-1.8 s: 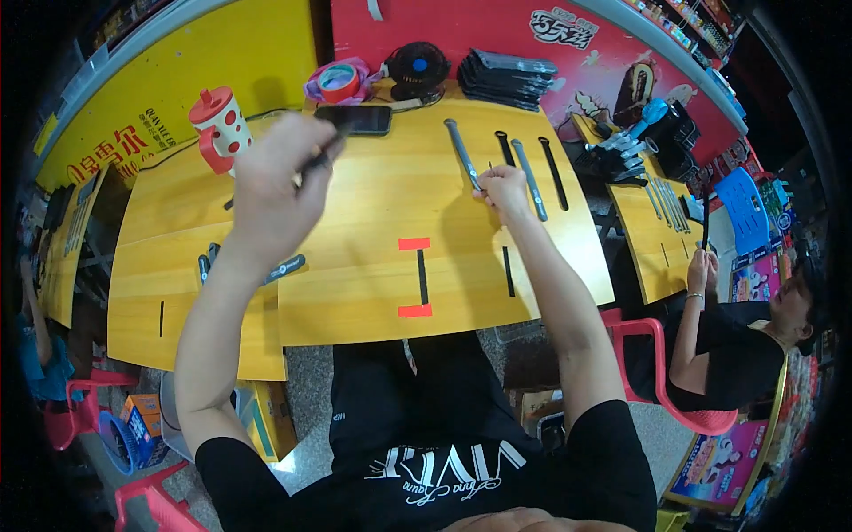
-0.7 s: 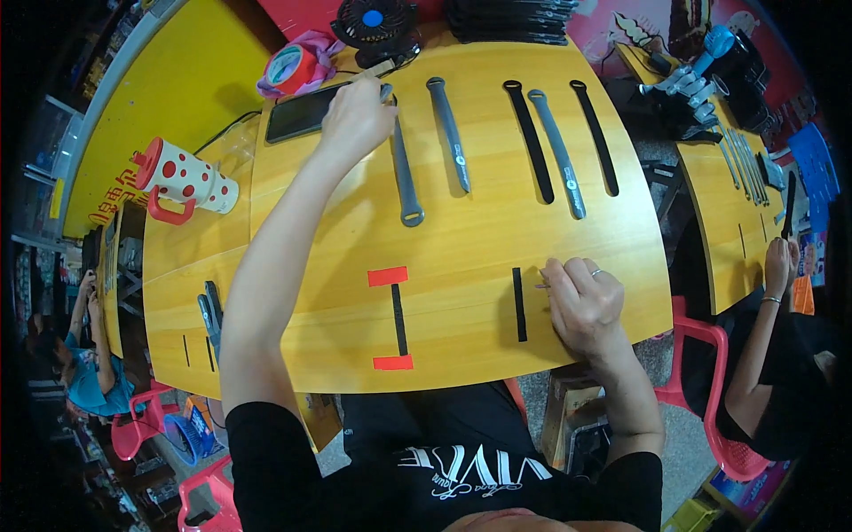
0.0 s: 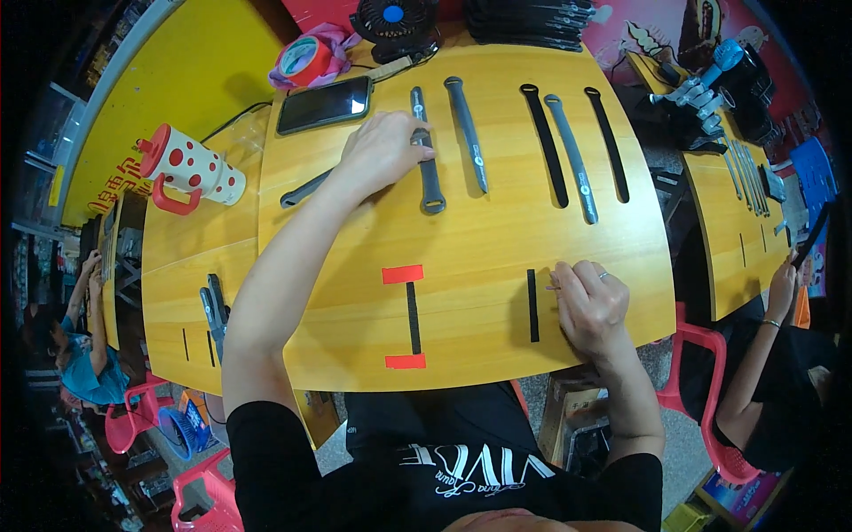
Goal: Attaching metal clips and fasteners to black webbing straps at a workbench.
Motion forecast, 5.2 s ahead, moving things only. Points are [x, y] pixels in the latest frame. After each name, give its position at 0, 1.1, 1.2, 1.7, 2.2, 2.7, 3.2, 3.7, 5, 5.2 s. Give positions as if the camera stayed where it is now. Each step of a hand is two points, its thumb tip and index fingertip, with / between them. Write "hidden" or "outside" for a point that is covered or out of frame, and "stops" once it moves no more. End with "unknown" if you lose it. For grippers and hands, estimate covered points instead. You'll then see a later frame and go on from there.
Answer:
bundle of straps in gray plastic sleeve: [317, 184] [266, 161] [277, 129] [346, 79] [359, 70] [358, 84] [384, 76] [378, 77] [380, 77] [349, 69]
left hand: [426, 153]/[423, 131] [366, 78]/[370, 47] [375, 48]/[379, 27] outside/[355, 7] outside/[371, 12] outside/[378, 11] outside/[382, 5] [373, 1]/[383, 14] outside/[383, 18] outside/[349, 13]
right hand: [565, 284]/[563, 268] [562, 281]/[560, 273] [563, 284]/[561, 275] [560, 297]/[555, 280] [561, 295]/[557, 278] [562, 296]/[556, 278] [560, 295]/[555, 278] [517, 163]/[497, 135] [446, 76]/[439, 70] [442, 69]/[436, 61]

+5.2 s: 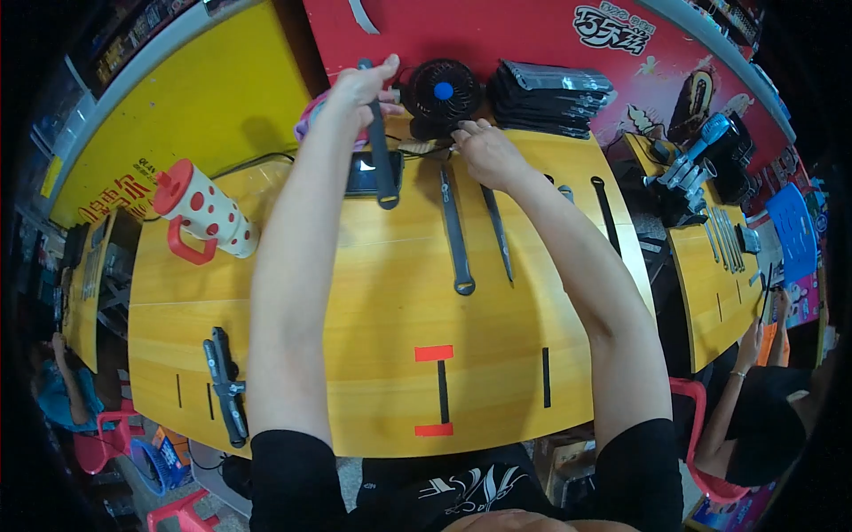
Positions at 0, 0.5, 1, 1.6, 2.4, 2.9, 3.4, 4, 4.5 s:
bundle of straps in gray plastic sleeve: [378, 140] [369, 503] [467, 513] [449, 527] [452, 527] [451, 525] [449, 524] [446, 525] [450, 512]
left hand: [400, 55]/[383, 78] [430, 481]/[449, 441] [477, 481]/[494, 472] [455, 500]/[477, 489] [456, 496]/[474, 494] [455, 495]/[472, 493] [454, 494]/[471, 492] [462, 498]/[471, 502] [463, 499]/[466, 505]
right hand: [466, 151]/[460, 141] [537, 280]/[513, 238] [532, 383]/[521, 354] [494, 508]/[489, 507] [489, 508]/[489, 507] [490, 507]/[489, 507] [489, 507]/[487, 506] [486, 512]/[489, 501] [477, 507]/[478, 506]

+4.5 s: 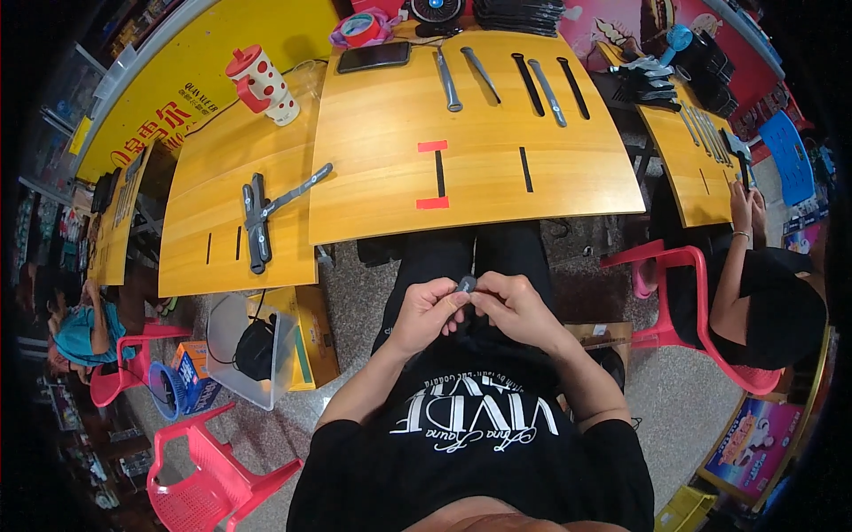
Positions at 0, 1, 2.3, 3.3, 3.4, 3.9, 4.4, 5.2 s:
bundle of straps in gray plastic sleeve: [450, 309] [396, 309] [438, 318] [437, 318] [437, 317] [454, 300] [454, 340] [437, 354]
left hand: [462, 292]/[467, 304] [413, 300]/[418, 312] [453, 283]/[464, 293] [454, 284]/[465, 293] [454, 284]/[466, 294] [462, 293]/[468, 297] [467, 287]/[479, 296] [466, 290]/[471, 307]
right hand: [476, 298]/[478, 300] [569, 315]/[567, 313] [479, 294]/[475, 295] [480, 295]/[476, 296] [480, 295]/[476, 297] [475, 294]/[489, 303] [482, 301]/[494, 300] [470, 320]/[476, 322]

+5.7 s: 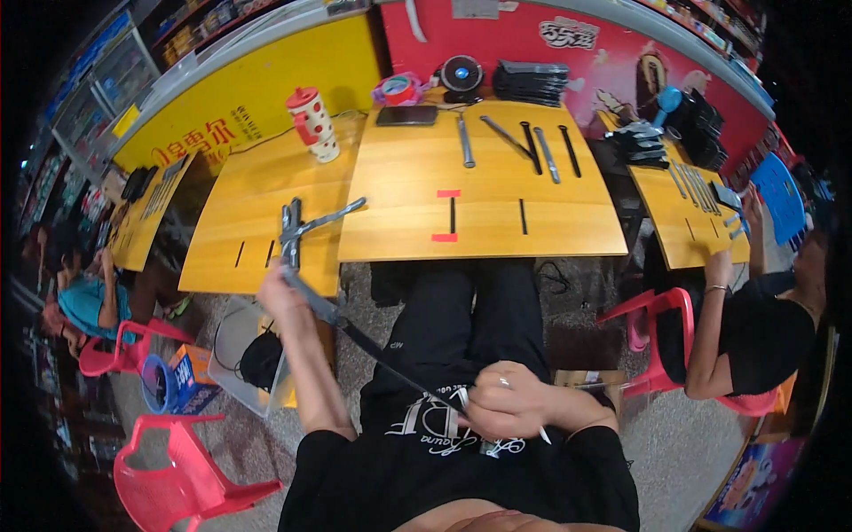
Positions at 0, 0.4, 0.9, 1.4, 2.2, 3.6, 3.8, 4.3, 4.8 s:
bundle of straps in gray plastic sleeve: [313, 298] [292, 308] [320, 272] [344, 285] [439, 335] [437, 335] [439, 335] [444, 321] [448, 321]
black webbing strap: [397, 367] [505, 212] [391, 149] [370, 159] stops
left hand: [272, 269]/[275, 272] [259, 244]/[272, 241] [332, 232]/[338, 232] [347, 244]/[360, 246] [452, 289]/[468, 296] [457, 301]/[464, 311] [458, 301]/[466, 313] [456, 309]/[461, 320] [459, 315]/[463, 326]
right hand: [473, 418]/[484, 409] [534, 224]/[537, 235] [400, 159]/[399, 157] [391, 201]/[393, 192] [488, 317]/[484, 305] [484, 318]/[482, 294] [483, 312]/[480, 288] [483, 308]/[477, 288] [477, 314]/[470, 300]

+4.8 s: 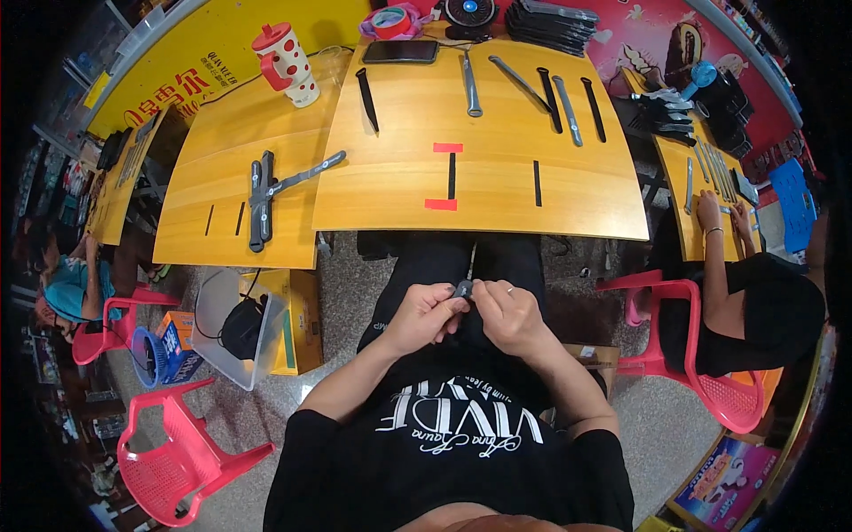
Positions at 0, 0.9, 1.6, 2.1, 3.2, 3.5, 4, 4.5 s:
bundle of straps in gray plastic sleeve: [449, 305] [384, 318] [414, 325] [416, 324] [435, 350] [431, 352] [431, 354] [424, 361]
left hand: [462, 298]/[465, 311] [386, 319]/[388, 331] [425, 284]/[442, 283] [435, 289]/[448, 289] [441, 298]/[460, 297] [442, 297]/[458, 304] [454, 301]/[449, 319] [453, 310]/[451, 325]
right hand: [483, 299]/[477, 284] [645, 329]/[646, 347] [460, 298]/[455, 291] [465, 298]/[462, 291] [468, 312]/[479, 304] [464, 314]/[479, 309] [457, 318]/[476, 316] [450, 334]/[473, 326]

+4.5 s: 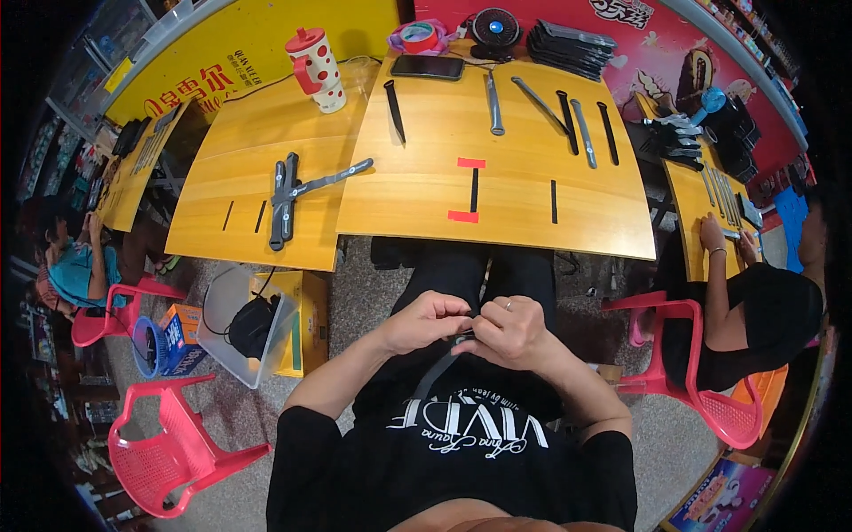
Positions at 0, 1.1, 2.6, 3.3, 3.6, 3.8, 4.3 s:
bundle of straps in gray plastic sleeve: [439, 366] [302, 286] [330, 305] [248, 341] [334, 351] [359, 339] [384, 326]
black webbing strap: hidden [401, 341] [415, 341] [426, 361] [402, 345] [421, 248] [450, 110]
left hand: [469, 318]/[466, 333] [255, 253]/[266, 261] [279, 275]/[293, 267] [193, 313]/[203, 306] [338, 304]/[354, 297] [374, 303]/[394, 284] [396, 285]/[412, 285]
right hand: [465, 340]/[488, 333] [460, 413]/[484, 417] [443, 374]/[423, 370] [488, 381]/[485, 383] [471, 350]/[459, 356] [491, 283]/[487, 285] [462, 131]/[456, 128]

